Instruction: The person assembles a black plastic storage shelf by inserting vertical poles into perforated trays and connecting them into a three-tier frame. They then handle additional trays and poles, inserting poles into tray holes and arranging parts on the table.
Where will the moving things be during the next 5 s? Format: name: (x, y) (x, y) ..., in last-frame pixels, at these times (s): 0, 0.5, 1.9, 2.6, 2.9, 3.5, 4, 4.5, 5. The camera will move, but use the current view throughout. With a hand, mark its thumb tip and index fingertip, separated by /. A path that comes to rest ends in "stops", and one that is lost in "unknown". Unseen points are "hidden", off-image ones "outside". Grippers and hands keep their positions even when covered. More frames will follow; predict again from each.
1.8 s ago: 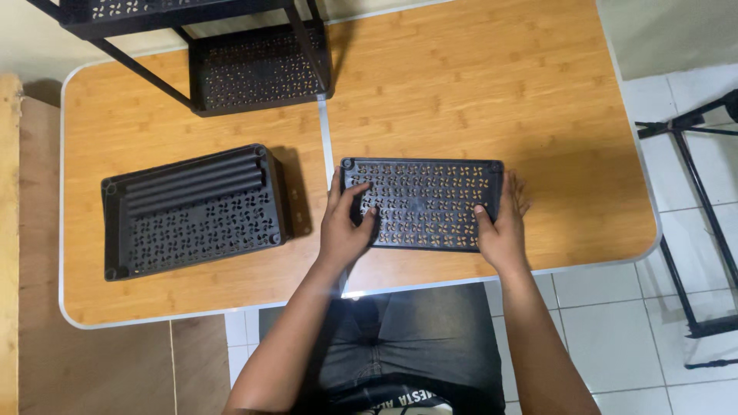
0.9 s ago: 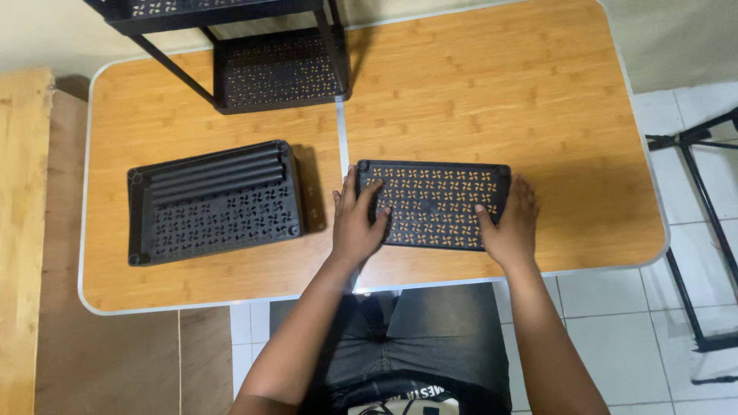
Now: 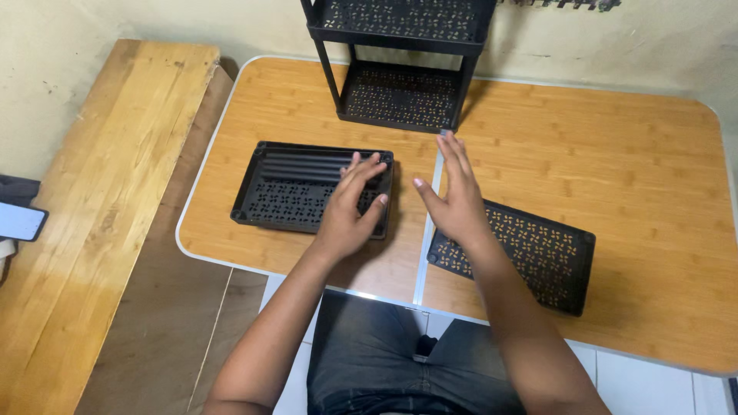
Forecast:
black plastic pole: (314, 180) (314, 180) (336, 161) (394, 143) (411, 142) (406, 144) (425, 150) (500, 180) (589, 247)
left hand: (383, 198)/(382, 164) (329, 182)/(327, 148) (326, 168)/(322, 158) (349, 156)/(342, 140) (365, 156)/(359, 140) (354, 159)/(345, 146) (376, 167)/(367, 156) (464, 174)/(460, 154) (628, 250)/(640, 227)
right hand: (417, 181)/(442, 137) (361, 190)/(364, 147) (365, 162)/(368, 152) (451, 137)/(451, 130) (472, 135)/(472, 128) (466, 132)/(465, 126) (501, 132)/(504, 127) (590, 211)/(585, 193) (607, 294)/(611, 277)

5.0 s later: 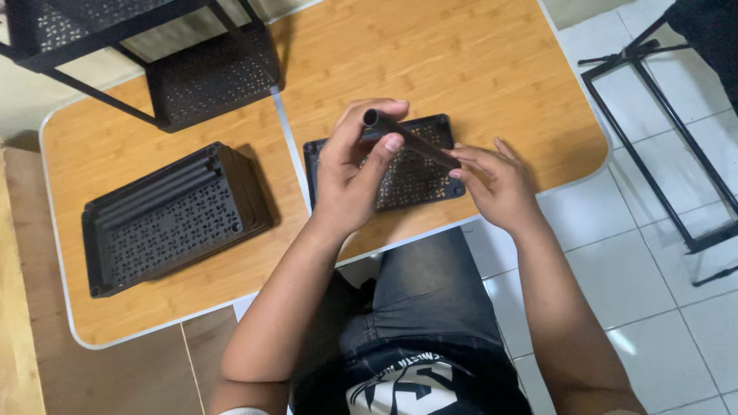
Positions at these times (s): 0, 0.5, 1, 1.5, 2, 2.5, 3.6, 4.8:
black perforated plastic tray: (386, 167) (374, 161) (370, 164) (372, 162) (372, 163) (370, 165) (375, 159) (375, 156)
black plastic pole: (413, 141) (451, 160) (454, 172) (454, 172) (459, 159) (466, 166) stops
left hand: (399, 137)/(401, 109) (455, 161)/(463, 134) (456, 167)/(464, 140) (456, 168)/(467, 138) (465, 169)/(468, 143) (467, 176)/(465, 154) (493, 154)/(476, 169) (481, 168)/(475, 172)
right hand: (454, 172)/(452, 156) (457, 185)/(457, 172) (453, 190)/(458, 187) (451, 185)/(454, 178) (447, 187)/(450, 179) (449, 191)/(450, 177) (440, 180)/(444, 174) (446, 185)/(451, 176)

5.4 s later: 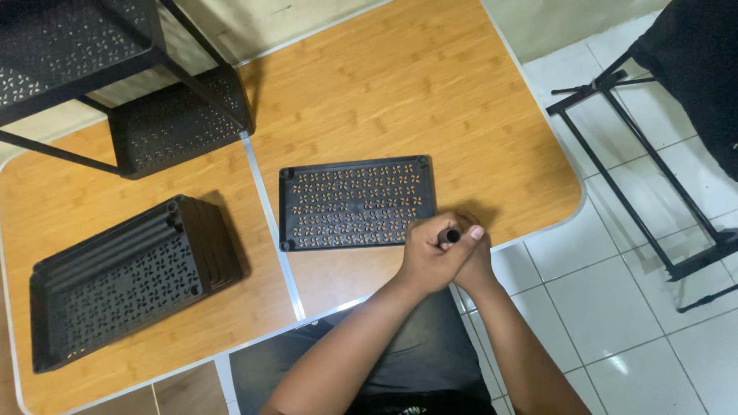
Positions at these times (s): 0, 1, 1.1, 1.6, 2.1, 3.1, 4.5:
black plastic pole: (446, 236) (442, 219) (439, 223) (403, 252) stops
left hand: (478, 230)/(454, 243) (471, 224)/(441, 235) (466, 228)/(437, 240) (429, 252)/(415, 262) (431, 251)/(408, 268) (412, 270)/(406, 250) (406, 272)/(400, 255)
right hand: (435, 236)/(445, 231) (433, 242)/(443, 230) (429, 243)/(439, 231) (398, 259)/(397, 221) (393, 257)/(388, 229) (390, 263)/(395, 254) (395, 266)/(389, 252)

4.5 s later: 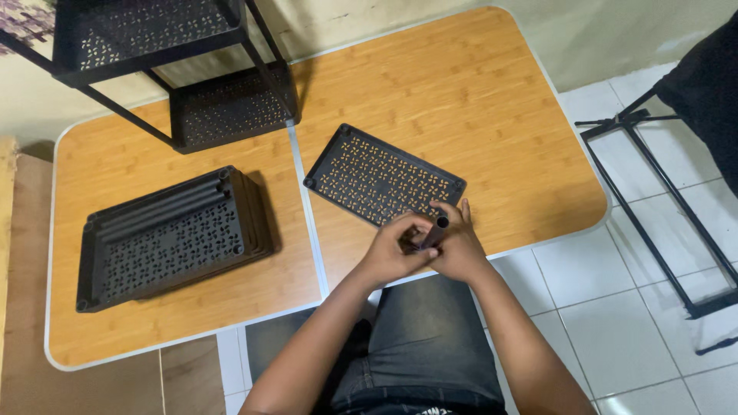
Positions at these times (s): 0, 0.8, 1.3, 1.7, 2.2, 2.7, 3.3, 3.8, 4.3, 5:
black perforated plastic tray: (384, 184) (386, 182) (385, 188) (399, 185) (413, 179) (400, 179) (392, 182) (401, 184) (399, 184) (418, 192)
black plastic pole: (434, 235) (438, 234) (436, 232) (404, 206) (346, 220) (333, 246) (312, 256) (331, 255) (326, 255) (341, 237)
left hand: (434, 251)/(430, 234) (432, 245)/(433, 228) (436, 250)/(434, 234) (421, 227)/(425, 212) (387, 223)/(373, 211) (325, 292)/(314, 246) (280, 275)/(280, 243) (296, 279)/(292, 252) (297, 276)/(290, 253) (256, 267)/(249, 247)
right hand: (420, 253)/(415, 239) (429, 254)/(429, 245) (427, 260)/(420, 235) (428, 247)/(434, 227) (444, 220)/(443, 191) (419, 201)/(425, 174) (418, 234)/(396, 206) (439, 190)/(406, 220) (429, 193)/(393, 183) (449, 214)/(448, 146)

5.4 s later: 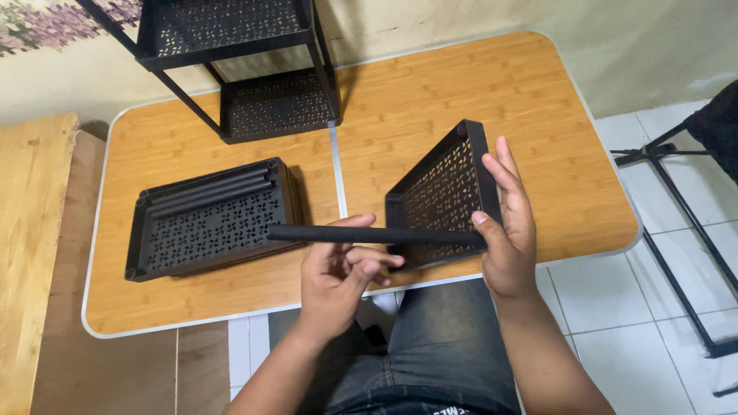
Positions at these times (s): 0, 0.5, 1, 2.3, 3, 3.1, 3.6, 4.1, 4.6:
black perforated plastic tray: (442, 198) (415, 211) (396, 200) (388, 202) stops
black plastic pole: (375, 235) (443, 208) (485, 193) stops
black plastic pole: hidden hidden hidden (195, 191) (195, 191) (195, 191) (202, 188) (203, 175) (248, 148)
left hand: (374, 258)/(370, 222) (445, 222)/(449, 202) (485, 205)/(477, 188) (234, 206)/(216, 178) (192, 212)/(191, 189) (194, 211)/(191, 192) (188, 205)/(185, 190) (180, 196)/(180, 189) (239, 184)/(260, 187)
right hand: (476, 218)/(484, 156) (489, 217)/(480, 191) (474, 225)/(477, 206) (346, 222)/(350, 192) (253, 184)/(254, 165) (256, 184)/(256, 169) (260, 185)/(263, 173) (263, 159)/(265, 151) (303, 125)/(294, 89)

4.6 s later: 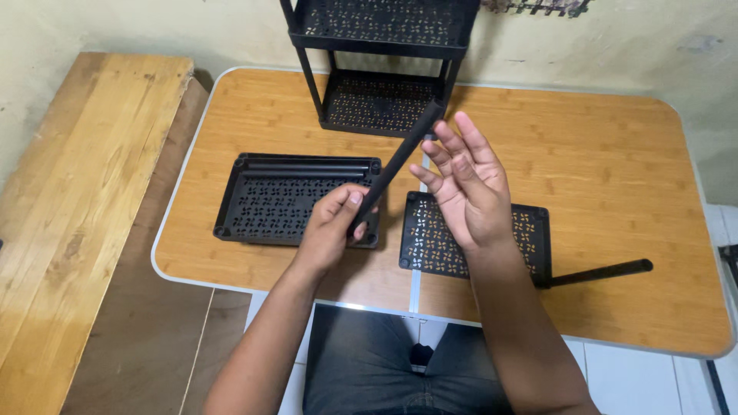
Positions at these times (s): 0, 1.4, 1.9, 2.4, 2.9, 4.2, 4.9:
black perforated plastic tray: (473, 240) (473, 240) (473, 240) (473, 240) (482, 237) stops
black plastic pole: (394, 165) (409, 186) (402, 200) (412, 243) (400, 260) (392, 246) (415, 240)
left hand: (360, 192)/(375, 198) (379, 189)/(361, 161) (421, 209)/(417, 183) (431, 250)/(431, 237) (416, 262)/(415, 250) (404, 256)/(402, 246) (423, 253)/(418, 239)
right hand: (459, 157)/(456, 117) (465, 200)/(472, 189) (440, 231)/(448, 218) (432, 249)/(434, 231) (411, 270)/(416, 246) (421, 262)/(421, 248) (420, 262)/(419, 250)

